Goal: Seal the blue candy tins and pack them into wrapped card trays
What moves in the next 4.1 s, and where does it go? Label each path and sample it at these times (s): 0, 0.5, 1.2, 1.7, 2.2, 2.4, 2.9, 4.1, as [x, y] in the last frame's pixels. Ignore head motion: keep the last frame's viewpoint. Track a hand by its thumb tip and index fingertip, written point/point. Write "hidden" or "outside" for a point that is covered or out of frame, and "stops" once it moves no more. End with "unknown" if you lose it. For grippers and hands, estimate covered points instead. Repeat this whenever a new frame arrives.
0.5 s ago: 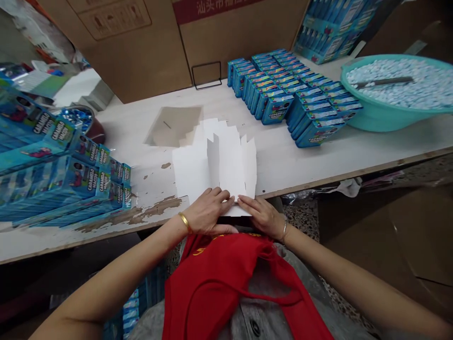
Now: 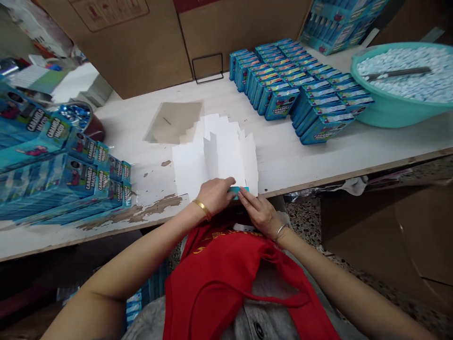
white and blue card tray blank: [229, 165] [231, 167] [226, 163] [243, 181] [240, 186] [240, 188] [240, 190] [235, 172]
left hand: [232, 192]/[234, 183] [227, 207]/[212, 177] [232, 199]/[243, 176] [266, 187]/[270, 179] [233, 169]/[237, 162] [232, 163]/[231, 162] [237, 160]/[236, 163] [228, 177]/[229, 179]
right hand: [249, 206]/[235, 193] [240, 200]/[234, 197] [239, 200]/[231, 191] [274, 174]/[256, 160] [261, 179]/[255, 165] [262, 174]/[257, 169] [262, 171]/[259, 172] [264, 151]/[253, 153]

